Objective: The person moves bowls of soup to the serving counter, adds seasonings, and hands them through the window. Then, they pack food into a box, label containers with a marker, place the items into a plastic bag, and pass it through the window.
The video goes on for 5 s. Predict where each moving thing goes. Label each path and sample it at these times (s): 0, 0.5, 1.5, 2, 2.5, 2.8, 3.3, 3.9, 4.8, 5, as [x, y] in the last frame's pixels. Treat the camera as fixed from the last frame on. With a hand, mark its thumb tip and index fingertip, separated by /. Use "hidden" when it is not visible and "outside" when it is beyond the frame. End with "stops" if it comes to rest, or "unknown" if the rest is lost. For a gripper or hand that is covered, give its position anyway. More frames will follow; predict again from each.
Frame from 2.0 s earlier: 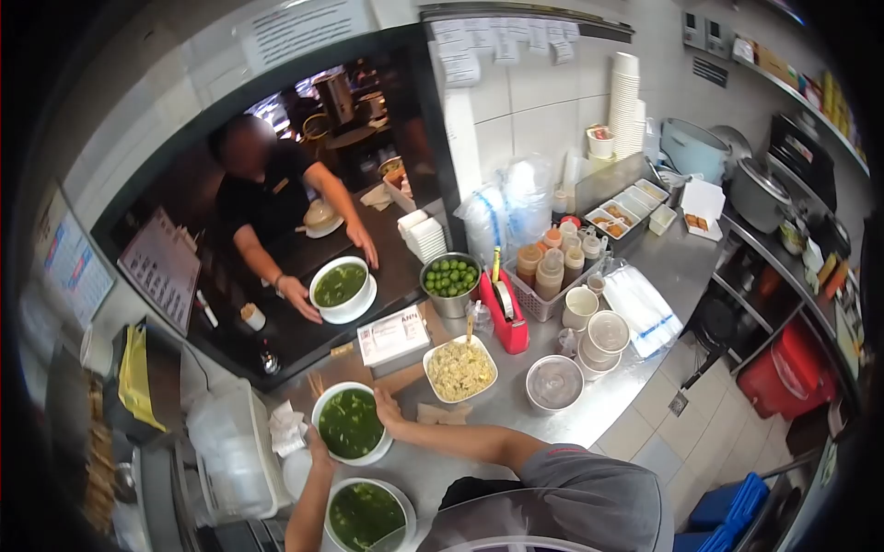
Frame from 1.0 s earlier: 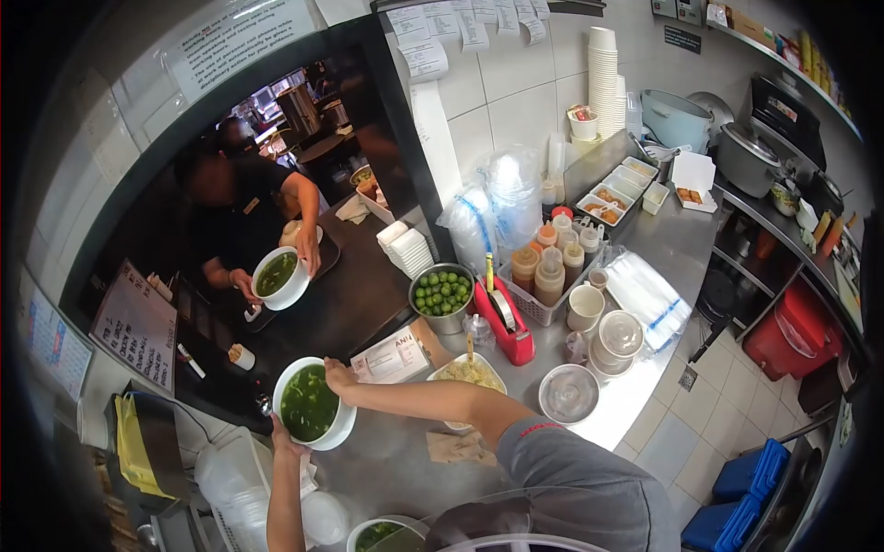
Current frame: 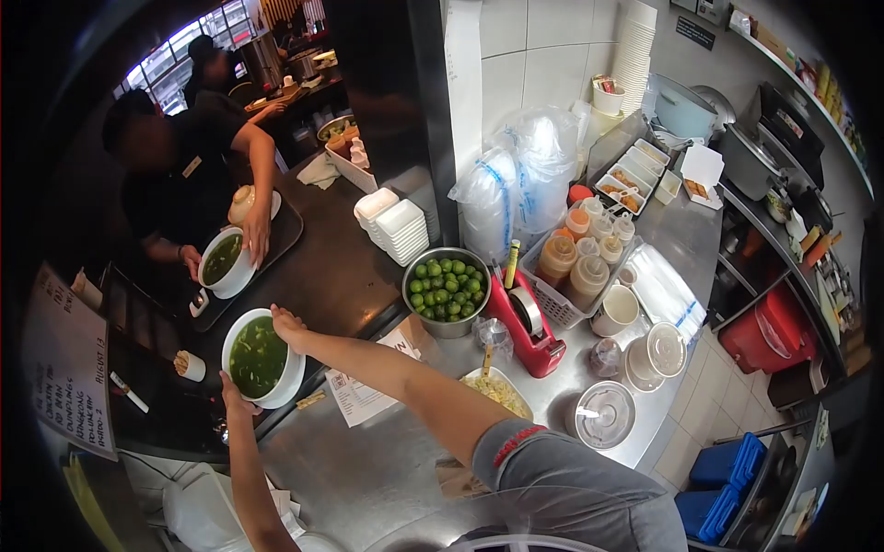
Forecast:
brown wiping cloth: [460, 477] [460, 477] [494, 509] [497, 520] [512, 519] [519, 537] outside outside [509, 551] [509, 551]
left hand: [219, 370]/[238, 374] [222, 381]/[227, 369] outside outside outside outside outside outside outside outside
right hand: [274, 305]/[283, 309] [269, 315]/[271, 306] [508, 495]/[505, 489] [461, 548]/[448, 548] outside outside outside outside [458, 533]/[454, 522] [514, 543]/[516, 536]

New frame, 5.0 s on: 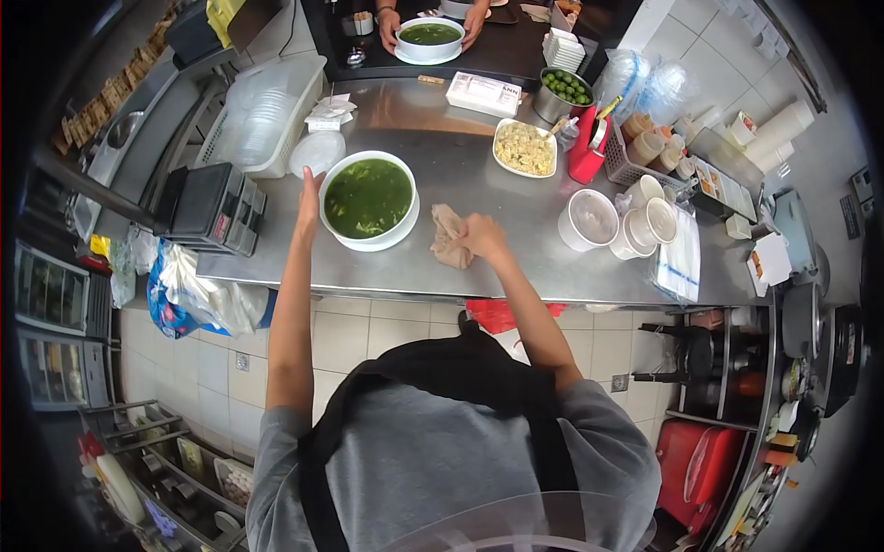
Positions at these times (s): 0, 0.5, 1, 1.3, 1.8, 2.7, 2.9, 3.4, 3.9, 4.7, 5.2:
white bowl of green soup with saucer: [369, 200] [369, 200] [369, 200] [369, 200] [369, 200] [366, 200] [367, 200] [381, 197] [398, 191] [398, 190] [417, 77]
brown wiping cloth: [450, 236] [461, 193] [455, 220] [479, 208] [497, 219] [461, 219] [448, 220] [447, 191] [461, 213] [469, 186] [469, 186]
left hand: [305, 170]/[324, 172] [305, 221]/[305, 220] [449, 215]/[455, 210] [461, 205]/[479, 200] [487, 228]/[495, 228] [340, 227]/[337, 218] [345, 230]/[340, 220] [372, 242]/[355, 233] [408, 234]/[399, 232] [350, 205]/[364, 215] [367, 69]/[376, 90]
right hand: [460, 232]/[467, 231] [425, 193]/[425, 190] [491, 196]/[481, 172] [495, 221]/[478, 213] [522, 204]/[520, 198] [414, 191]/[414, 183] [425, 188]/[423, 182] [408, 153]/[402, 148] [462, 205]/[458, 199] [432, 143]/[426, 148] [459, 47]/[454, 55]

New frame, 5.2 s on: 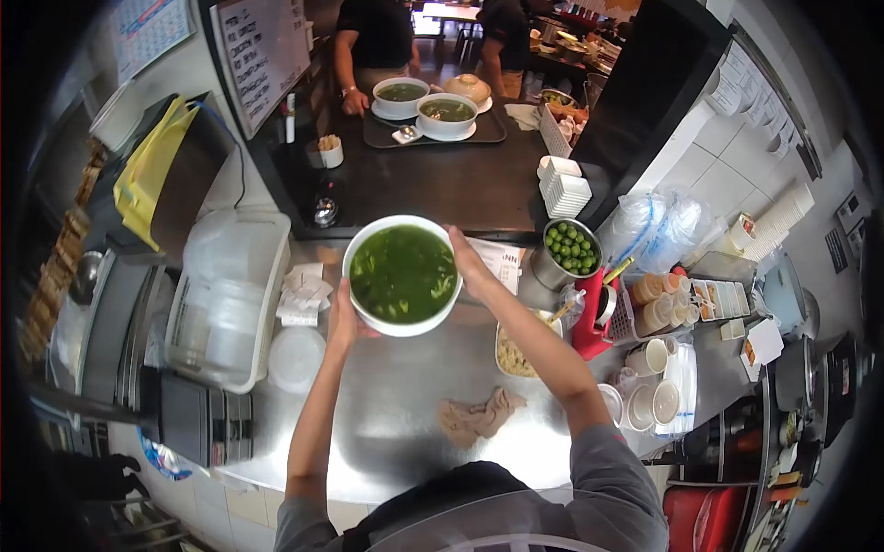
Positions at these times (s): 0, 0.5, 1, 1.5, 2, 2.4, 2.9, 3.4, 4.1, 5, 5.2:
white bowl of green soup with saucer: [403, 275] [422, 186] stops
brown wiping cloth: [478, 417] [478, 417] [478, 417] [480, 416] [492, 429] stops
white paper order tickets: hidden hidden hidden [733, 85] [733, 85] [733, 85] [741, 99] [501, 351] [312, 295] [316, 310] [316, 310]
left hand: [342, 280]/[356, 289] [377, 176]/[382, 193] [391, 174]/[385, 195] [449, 425]/[454, 412] [486, 443]/[484, 419] [559, 450]/[557, 431] [615, 427]/[616, 396] [500, 329]/[479, 306] [304, 279]/[293, 279] [577, 313]/[567, 279] [564, 360]/[525, 337]
right hand: [454, 230]/[444, 230] [467, 155]/[464, 159] [460, 158]/[483, 151] [490, 433]/[492, 423] [585, 446]/[576, 420] [749, 123]/[754, 113] [755, 120]/[749, 88] [644, 406]/[614, 348] [717, 481]/[727, 408] [777, 279]/[787, 260] [793, 331]/[794, 335]

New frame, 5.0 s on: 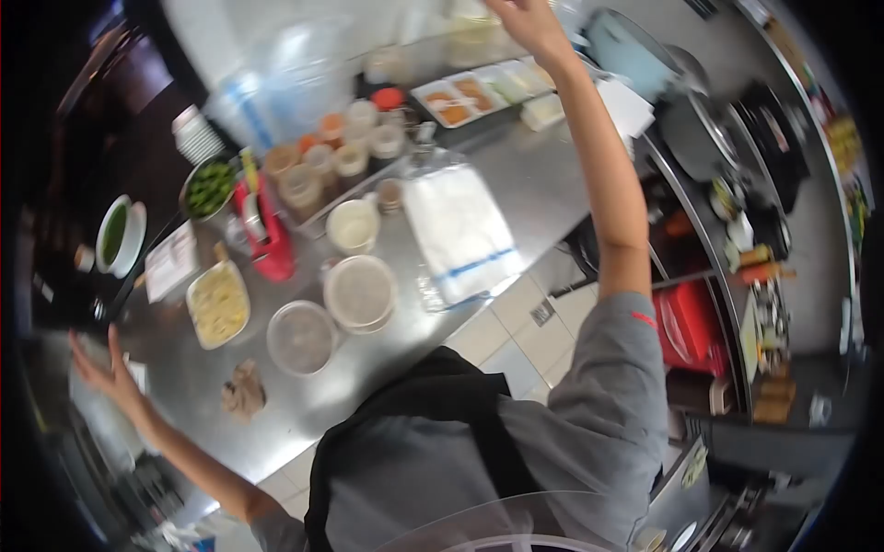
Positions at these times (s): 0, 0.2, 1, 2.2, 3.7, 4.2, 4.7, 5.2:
brown wiping cloth: [243, 391] [243, 391] [243, 391] [169, 391] [164, 371] stops
white Mann Hann takeout box of fried squares: [624, 110] [613, 122] [614, 123] [608, 146] [205, 377] [216, 405] [246, 417] [246, 418]
left hand: [106, 330]/[73, 332] [122, 369]/[99, 371] [224, 427]/[203, 429] [162, 407]/[159, 403] [215, 496]/[219, 472] [249, 478]/[252, 472] [207, 492]/[205, 475] [185, 446]/[175, 432]
right hand: [484, 4]/outside [633, 76]/[644, 82] [596, 125]/[594, 124] [605, 177]/[599, 168] [209, 448]/[210, 444] [255, 493]/[262, 488] [230, 431]/[205, 402] [248, 397]/[233, 360]

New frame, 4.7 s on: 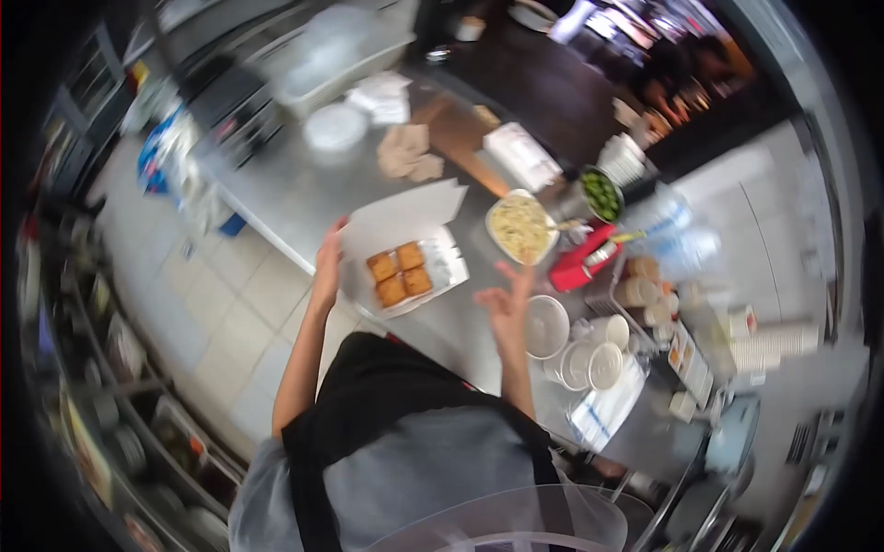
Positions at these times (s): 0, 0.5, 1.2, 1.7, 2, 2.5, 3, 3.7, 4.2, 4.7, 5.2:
white Mann Hann takeout box of fried squares: [403, 265] [398, 264] [402, 262] [404, 260] [408, 266] [406, 257] [418, 248] [421, 249] [419, 250] [419, 252] [415, 261]
left hand: [335, 234]/[344, 225] [381, 199]/[384, 181] [386, 193]/[396, 176] [398, 182]/[407, 174] [401, 187]/[416, 187] [402, 177]/[398, 197] [425, 156]/[426, 155] [433, 180]/[427, 176] [432, 181]/[429, 177] [403, 194]/[393, 194] [366, 266]/[375, 253]
right hand: [487, 290]/[512, 259] [459, 278]/[494, 258] [482, 241]/[491, 216] [456, 227]/[474, 210] [480, 247]/[467, 228] [464, 224]/[472, 245] [492, 196]/[494, 195] [486, 209]/[498, 204] [456, 201]/[461, 195] [483, 225]/[486, 223] [450, 305]/[453, 296]

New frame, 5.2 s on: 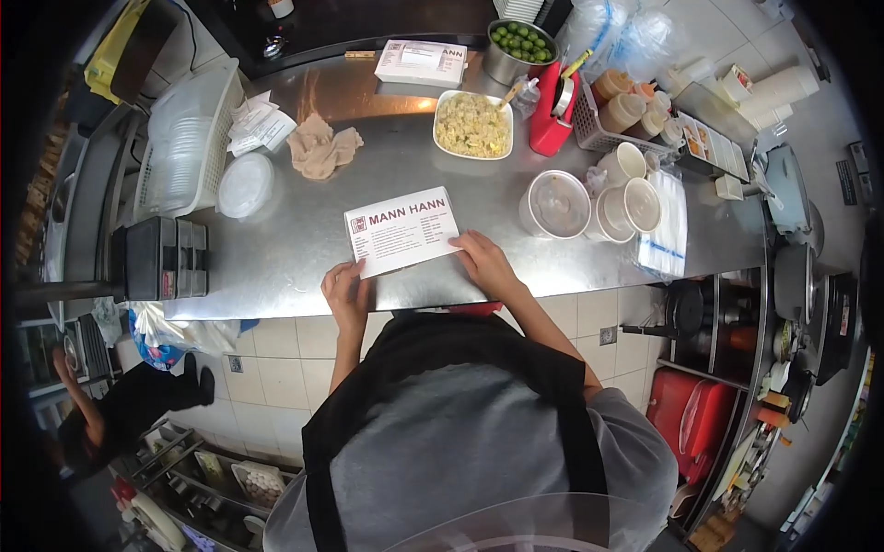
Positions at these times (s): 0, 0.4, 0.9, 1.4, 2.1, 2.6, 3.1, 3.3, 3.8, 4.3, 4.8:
strip of clear tape: hidden hidden hidden hidden hidden hidden hidden [564, 126] [546, 141] [445, 231] [442, 233]
left hand: [364, 277]/[361, 262] [365, 284]/[361, 266] [408, 272]/[413, 246] [415, 268]/[433, 242] stops
right hand: [461, 252]/[457, 242] [459, 256]/[453, 247] [462, 259]/[453, 250] [482, 266]/[466, 252] [532, 332]/[515, 317] [571, 122]/[573, 126] [563, 105]/[565, 108] [561, 125]/[564, 127] [546, 141]/[546, 141] [419, 277]/[446, 232] [427, 282]/[441, 230]

